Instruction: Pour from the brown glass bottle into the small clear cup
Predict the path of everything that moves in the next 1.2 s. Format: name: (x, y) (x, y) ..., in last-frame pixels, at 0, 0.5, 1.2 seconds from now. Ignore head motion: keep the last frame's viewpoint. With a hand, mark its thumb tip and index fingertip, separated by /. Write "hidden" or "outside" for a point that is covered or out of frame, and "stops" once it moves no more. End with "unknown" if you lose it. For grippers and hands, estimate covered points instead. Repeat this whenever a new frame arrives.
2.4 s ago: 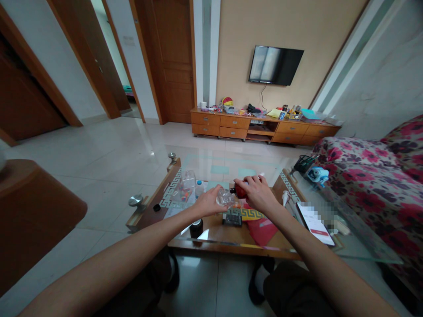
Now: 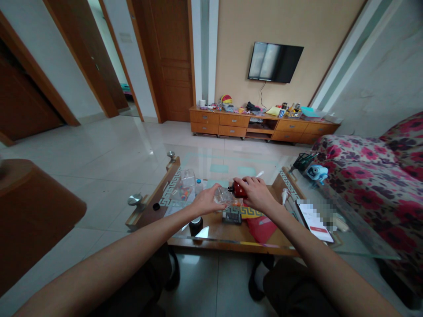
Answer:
brown glass bottle: (240, 189) (243, 183) (253, 186)
left hand: (226, 206)/(222, 189) (222, 208)/(219, 193) (217, 210)/(216, 195)
right hand: (245, 196)/(235, 180) (241, 193)/(245, 172) (248, 191)/(256, 174)

